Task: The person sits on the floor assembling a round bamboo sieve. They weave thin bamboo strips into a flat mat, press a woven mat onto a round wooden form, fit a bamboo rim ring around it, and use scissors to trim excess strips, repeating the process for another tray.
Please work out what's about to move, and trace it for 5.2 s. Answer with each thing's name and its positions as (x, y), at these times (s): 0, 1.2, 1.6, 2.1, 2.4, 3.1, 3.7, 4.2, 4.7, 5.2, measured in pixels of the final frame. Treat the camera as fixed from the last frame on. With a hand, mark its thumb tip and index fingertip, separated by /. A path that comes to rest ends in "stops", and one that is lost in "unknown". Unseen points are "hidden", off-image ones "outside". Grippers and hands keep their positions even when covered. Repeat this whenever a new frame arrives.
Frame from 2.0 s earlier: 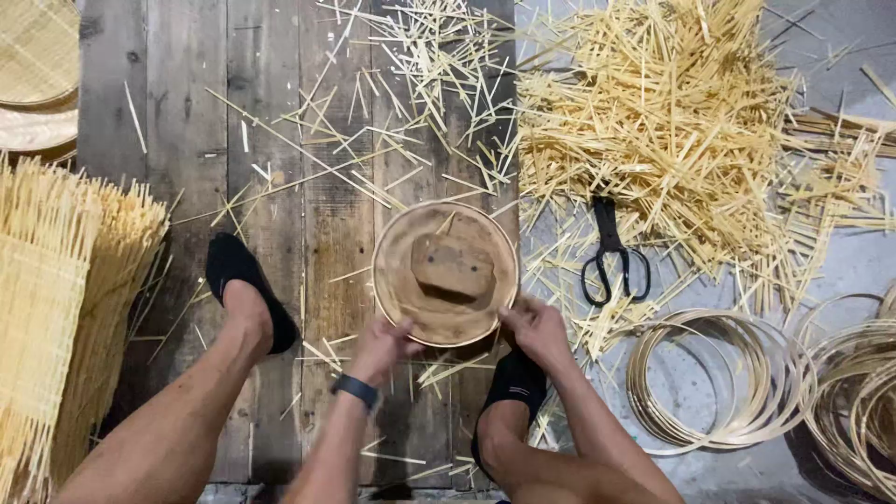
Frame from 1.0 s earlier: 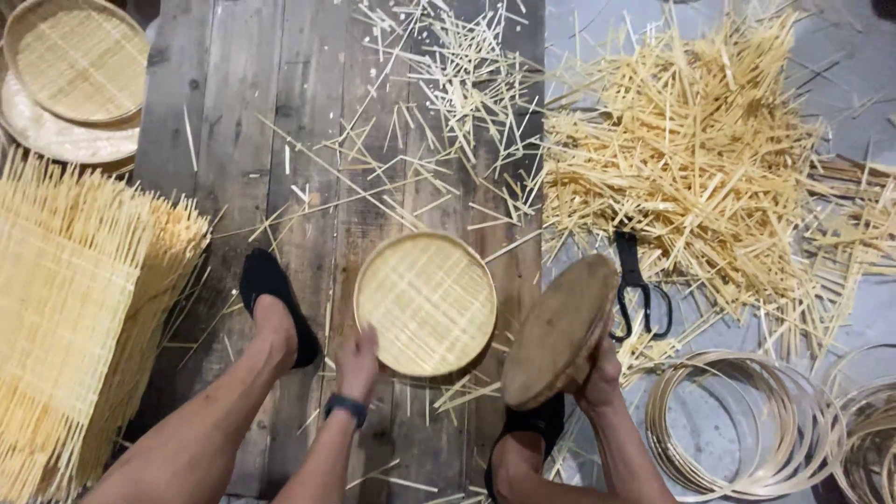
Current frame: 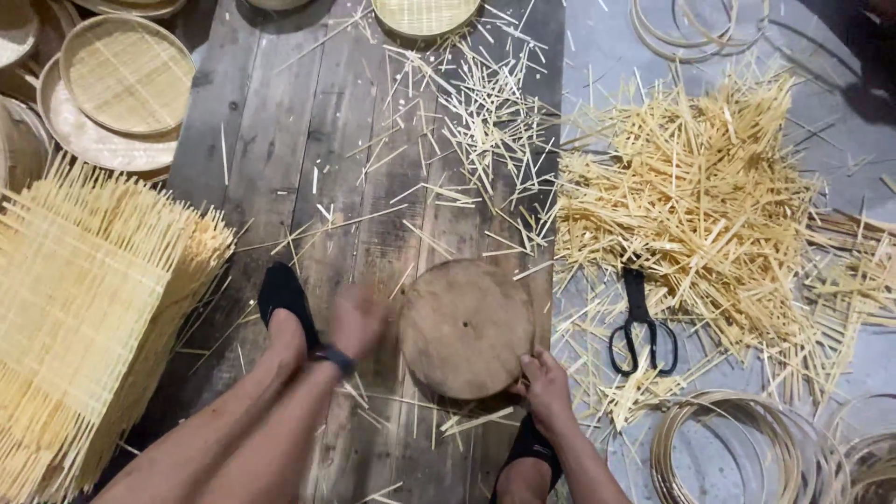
woven bamboo mat (tray base): (67, 316) (461, 305) (471, 305) (470, 304) (470, 302) (472, 307) (474, 294) (475, 296) (472, 304) (472, 305)
left hand: (381, 302)/(374, 292) (476, 399)/(478, 358) (437, 336)/(406, 299) (436, 333)/(404, 295) (437, 331)/(403, 293) (450, 356)/(477, 321) (460, 368)/(478, 316) (464, 370)/(486, 321) (464, 388)/(483, 326) (537, 315)/(513, 274)
right hand: (525, 355)/(521, 346) (544, 326)/(545, 311) (562, 320)/(581, 310) (513, 334)/(535, 311) (514, 331)/(537, 310) (517, 345)/(538, 318) (663, 452)/(670, 451) (691, 467)/(733, 458) (755, 469)/(824, 493) (824, 323)/(809, 327)

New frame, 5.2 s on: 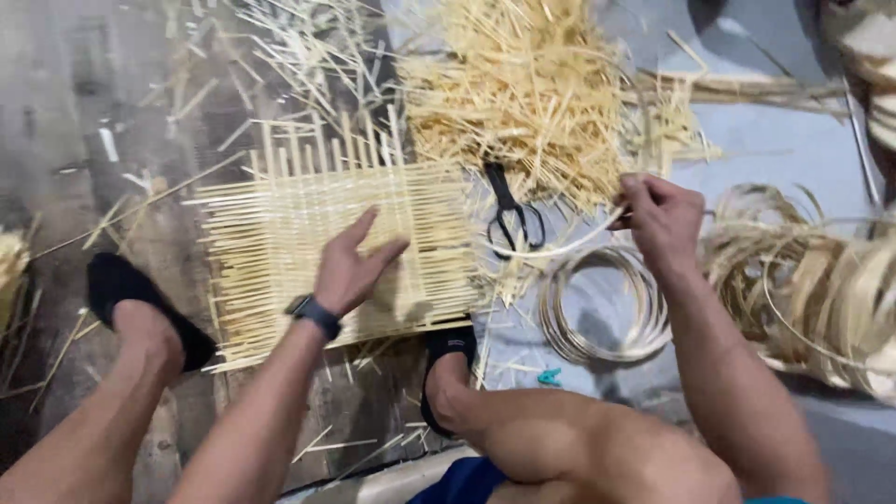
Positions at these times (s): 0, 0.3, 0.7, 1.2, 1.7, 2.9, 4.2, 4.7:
bamboo rim ring: (549, 168) (410, 159) (317, 163) (417, 368) (428, 341) (342, 244) (349, 259) (351, 260)
left hand: (401, 242)/(370, 209) (282, 181)/(315, 177) (226, 190)/(256, 185) (297, 201)/(355, 262) (297, 197)/(328, 279) (203, 209)/(241, 232) (272, 266)/(267, 253) (277, 267)/(268, 259)
right hand: (630, 176)/(622, 183) (510, 142)/(504, 160) (354, 287)/(344, 243) (342, 280)/(335, 253) (349, 258)/(331, 247) (448, 173)/(430, 206) (413, 241)/(418, 234) (418, 240)/(423, 236)

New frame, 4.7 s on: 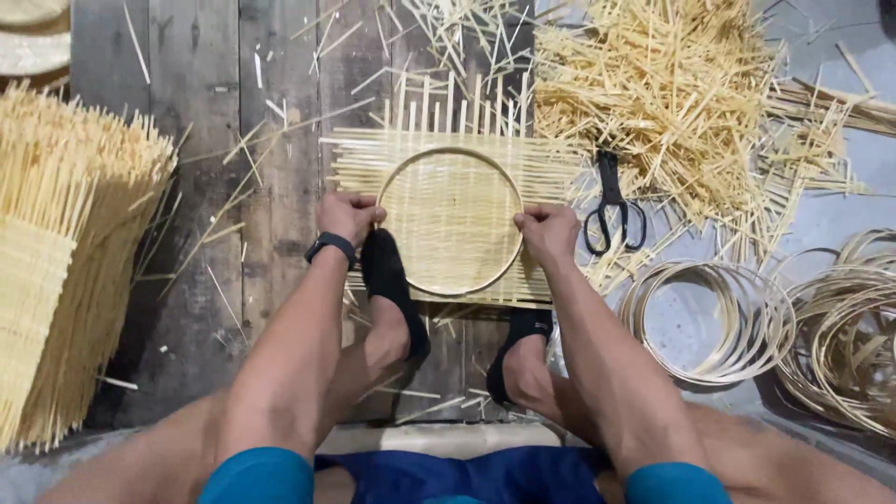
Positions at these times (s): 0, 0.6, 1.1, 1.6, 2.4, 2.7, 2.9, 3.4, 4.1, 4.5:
woven bamboo mat (tray base): (451, 214) (451, 214) (469, 185) (468, 183) (454, 199) (461, 195) (458, 191) (447, 219) (465, 197) (461, 189)
bamboo rim ring: (449, 221) (447, 219) (462, 226) (460, 229) (445, 230) (452, 230) (447, 233) (437, 244) (446, 206) (443, 215)
black scissors: (612, 200) (612, 200) (612, 200) (612, 200) (612, 200) (612, 200) (612, 200) (612, 200) (612, 200) (589, 211)
left hand: (381, 213)/(374, 203) (377, 208)/(373, 202) (456, 157)/(453, 147) (455, 158)/(455, 157) (444, 154)/(429, 172) (448, 159)/(437, 160) (391, 159)/(387, 166) (389, 173)/(385, 198) (448, 270)/(447, 257) (439, 263)/(462, 193)
right hand: (519, 217)/(525, 214) (520, 216)/(523, 211) (418, 297)/(420, 240) (469, 164)/(474, 143) (494, 157)/(490, 189) (462, 126)/(460, 129) (407, 153)/(418, 149) (408, 164)/(415, 150) (583, 245)/(584, 245) (574, 255)/(601, 237)

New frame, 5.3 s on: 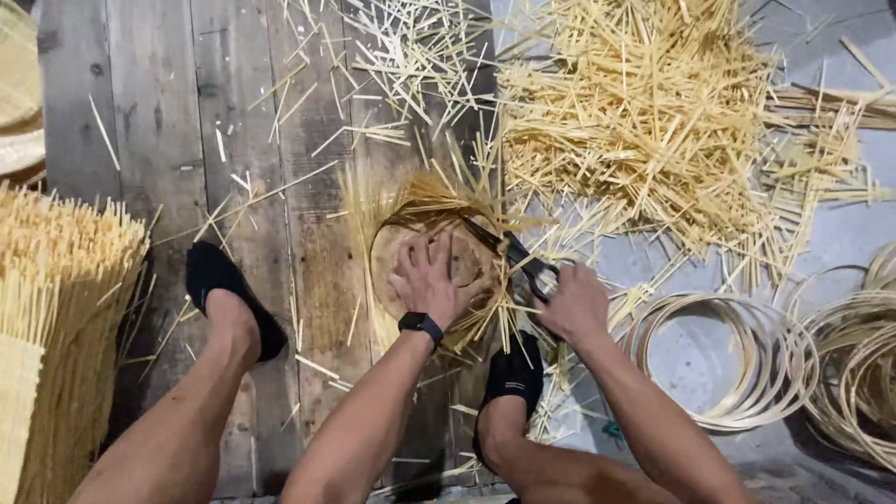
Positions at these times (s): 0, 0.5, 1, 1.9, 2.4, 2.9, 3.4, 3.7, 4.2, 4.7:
woven bamboo mat (tray base): (435, 263) (442, 267) (430, 267) (435, 271) (437, 270) (433, 278) stops
black scissors: (521, 259) (527, 239) (525, 243) (505, 232) (509, 230) (499, 235) (507, 239) (488, 238) (493, 237) (502, 239)
left hand: (489, 283)/(448, 230) (481, 293)/(455, 241) (459, 314)/(460, 248) (463, 312)/(454, 237) (471, 287)/(409, 230) (455, 312)/(431, 235) (425, 294)/(454, 252) (436, 315)/(460, 257) (471, 294)/(432, 239) (464, 318)/(458, 254)
right hand: (525, 291)/(564, 279) (542, 270)/(565, 250) (559, 269)/(569, 240) (541, 265)/(545, 241) (556, 251)/(557, 246) (524, 254)/(528, 216) (558, 268)/(562, 250) (526, 251)/(533, 235) (519, 253)/(532, 238) (535, 255)/(548, 246)

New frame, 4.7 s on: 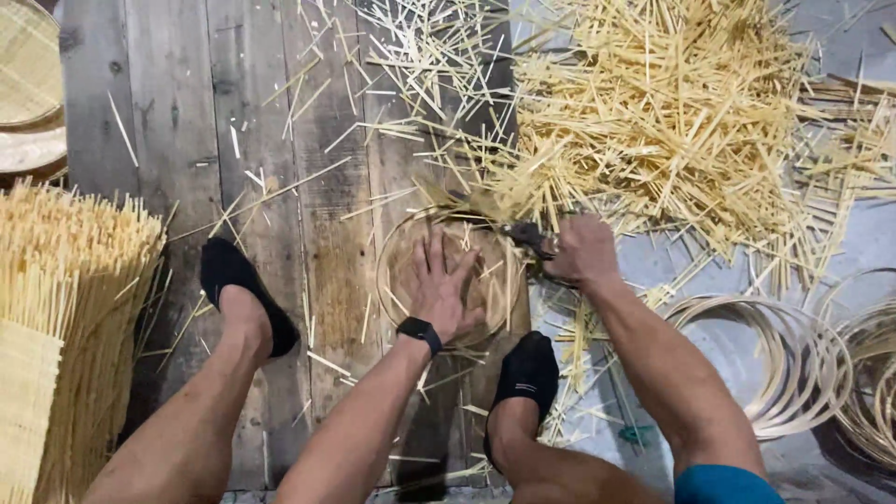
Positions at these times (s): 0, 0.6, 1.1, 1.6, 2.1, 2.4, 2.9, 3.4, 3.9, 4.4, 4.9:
round wooden form with handle: (448, 280) (448, 276) (453, 278) (451, 282) (453, 293) (449, 293) (451, 294) (458, 289) (454, 303) stops
woven bamboo mat (tray base): (448, 279) (448, 276) (453, 278) (451, 282) (453, 293) (449, 293) (451, 294) (458, 289) (454, 303) stops
bamboo rim ring: (448, 280) (448, 276) (453, 278) (451, 282) (453, 293) (449, 293) (451, 294) (458, 289) (454, 303) stops
black scissors: (521, 234) (535, 239) (513, 228) (520, 234) (517, 244) (533, 244) (534, 243) (643, 209) (629, 218) stops
left hand: (480, 313)/(476, 249) (470, 304)/(453, 235) (471, 316)/(476, 243) (463, 313)/(457, 244) (445, 306)/(490, 288) (437, 348)/(484, 297) (454, 334)/(482, 308) (465, 228)/(454, 213) (484, 238)/(466, 232) (388, 272)/(381, 282) (396, 270)/(389, 274)
right hand: (554, 251)/(568, 243) (575, 274)/(590, 263) (555, 246)/(572, 246) (562, 245)/(571, 245) (563, 251)/(568, 242) (569, 253)/(584, 251) (558, 262)/(566, 253) (617, 255)/(668, 228) (518, 285)/(522, 289) (508, 305)/(529, 313) (516, 301)/(525, 306)

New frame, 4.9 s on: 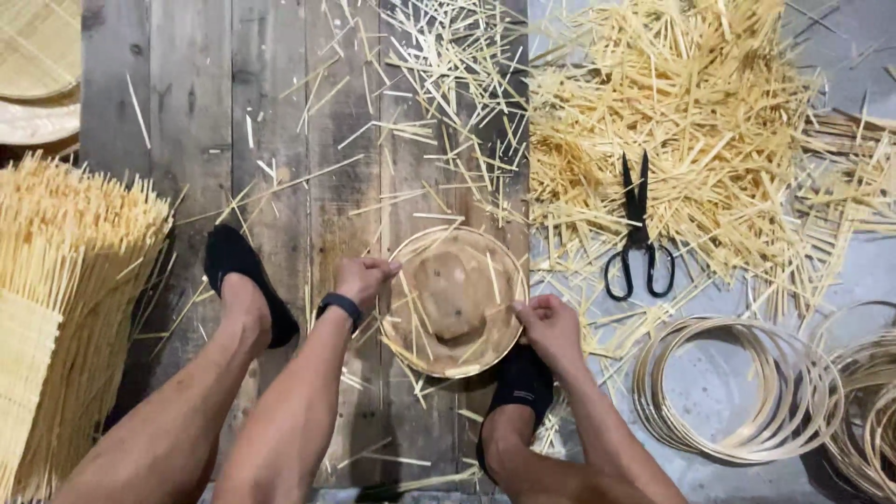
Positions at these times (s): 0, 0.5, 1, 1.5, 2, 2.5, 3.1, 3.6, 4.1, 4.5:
round wooden form with handle: (452, 300) (456, 283) (449, 287) (499, 258) (514, 248) (572, 290) (550, 304) (548, 308) (601, 272) (596, 266)
woven bamboo mat (tray base): (452, 301) (456, 284) (450, 288) (485, 247) (500, 230) (406, 278) (408, 282) (411, 282) (430, 296) (441, 357)
bamboo rim ring: (452, 301) (456, 284) (450, 288) (488, 247) (500, 234) (406, 278) (408, 282) (411, 282) (430, 296) (441, 357)
left hand: (397, 268)/(388, 271) (402, 305)/(408, 311) (418, 332)/(426, 326) (472, 307)/(458, 256) (469, 226)/(474, 204) (327, 248)/(347, 251) (332, 251)/(332, 257) (347, 268)/(328, 269) (388, 225)/(390, 218) (455, 255)/(463, 250)
right hand: (515, 305)/(524, 311) (507, 313)/(503, 312) (496, 324)/(491, 326) (503, 271)/(513, 251) (504, 265)/(502, 251) (612, 310)/(586, 314) (581, 318)/(557, 300) (566, 328)/(559, 301) (592, 253)/(626, 225) (462, 257)/(459, 242)

